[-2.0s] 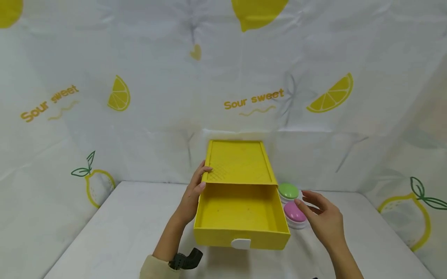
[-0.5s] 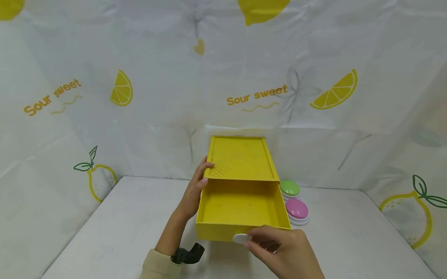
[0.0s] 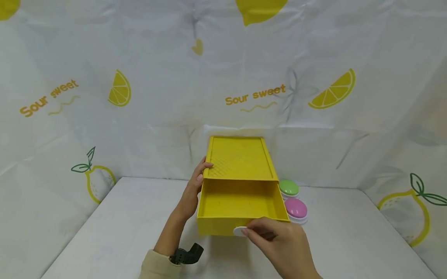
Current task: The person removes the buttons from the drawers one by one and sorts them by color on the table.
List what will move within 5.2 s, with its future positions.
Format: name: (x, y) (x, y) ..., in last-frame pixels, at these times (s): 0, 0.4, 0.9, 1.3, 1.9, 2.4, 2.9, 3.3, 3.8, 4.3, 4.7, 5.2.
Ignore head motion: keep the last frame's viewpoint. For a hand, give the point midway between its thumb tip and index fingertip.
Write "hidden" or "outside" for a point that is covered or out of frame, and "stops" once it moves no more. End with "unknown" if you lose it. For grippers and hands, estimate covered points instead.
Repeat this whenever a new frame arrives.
yellow top drawer: (242, 208) (242, 203) (239, 194) (239, 190) stops
yellow middle drawer: hidden hidden (238, 209) (238, 209) (238, 209) (238, 211) (240, 217) (241, 225) (240, 230) stops
left hand: (213, 171) (213, 171) (214, 173) (219, 175) (218, 173) (217, 176) (212, 179) (211, 180) (211, 184) stops
right hand: (249, 233) (249, 218) (249, 198) (250, 194) (247, 209) (247, 212) (250, 228) (252, 244) (249, 256) (249, 263) (249, 263) (246, 254)

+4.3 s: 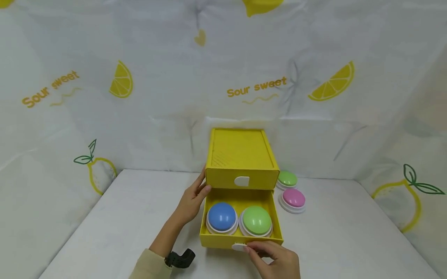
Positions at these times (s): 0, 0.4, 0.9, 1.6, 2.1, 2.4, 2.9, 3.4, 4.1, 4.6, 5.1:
blue button with white base: (222, 218) (222, 218) (222, 218) (222, 218) (222, 219) (221, 223) (221, 221) (228, 216) (285, 206) (312, 206) (308, 218)
right hand: (251, 249) (251, 248) (248, 240) (228, 211) (226, 213) (225, 219) (222, 217) (228, 211) (291, 197) (319, 197) (311, 208)

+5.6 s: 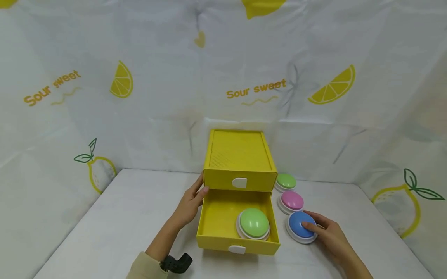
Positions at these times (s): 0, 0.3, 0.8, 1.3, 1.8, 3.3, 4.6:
green button with white base: (254, 224) (254, 224) (254, 224) (254, 224) (254, 224) (255, 227) (312, 190)
right hand: (309, 217) (309, 219) (304, 223) (310, 208) (276, 210) (255, 226) (324, 185)

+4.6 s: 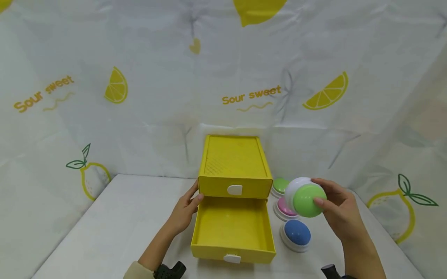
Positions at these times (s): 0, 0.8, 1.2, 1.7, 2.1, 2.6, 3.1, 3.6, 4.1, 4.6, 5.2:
green button with white base: (306, 198) (321, 206) (318, 215) (316, 218) (316, 219) (316, 217) (308, 197) (306, 191) stops
right hand: (319, 191) (332, 197) (327, 202) (326, 209) (326, 214) (322, 215) (314, 198) (311, 191) (311, 188) (301, 225) (246, 262)

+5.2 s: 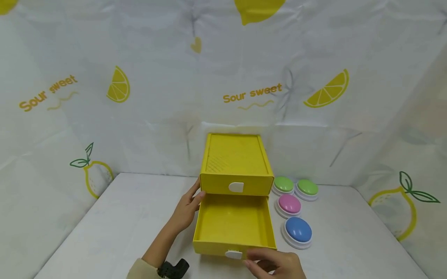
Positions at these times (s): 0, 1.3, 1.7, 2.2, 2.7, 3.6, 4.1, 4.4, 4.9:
yellow middle drawer: (234, 227) (235, 212) (234, 204) stops
yellow bottom drawer: hidden hidden (233, 219) (233, 218) (233, 219) (233, 236) stops
right hand: (247, 258) (242, 223) (241, 206) (244, 219) (240, 222) (242, 261) (243, 269) (251, 246) (245, 232)

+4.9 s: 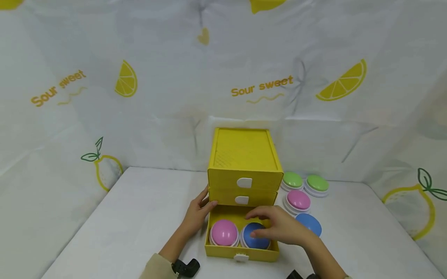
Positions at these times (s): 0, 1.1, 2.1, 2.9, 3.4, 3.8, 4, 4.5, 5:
blue button with white base: (256, 236) (256, 237) (257, 237) (262, 228) (270, 225) (289, 218) (295, 213) (327, 199) (335, 207)
left hand: (219, 192) (219, 193) (219, 192) (214, 182) (213, 173) (223, 173) stops
right hand: (253, 229) (252, 237) (255, 237) (262, 223) (272, 220) (291, 208) (299, 201) (335, 188) (345, 193)

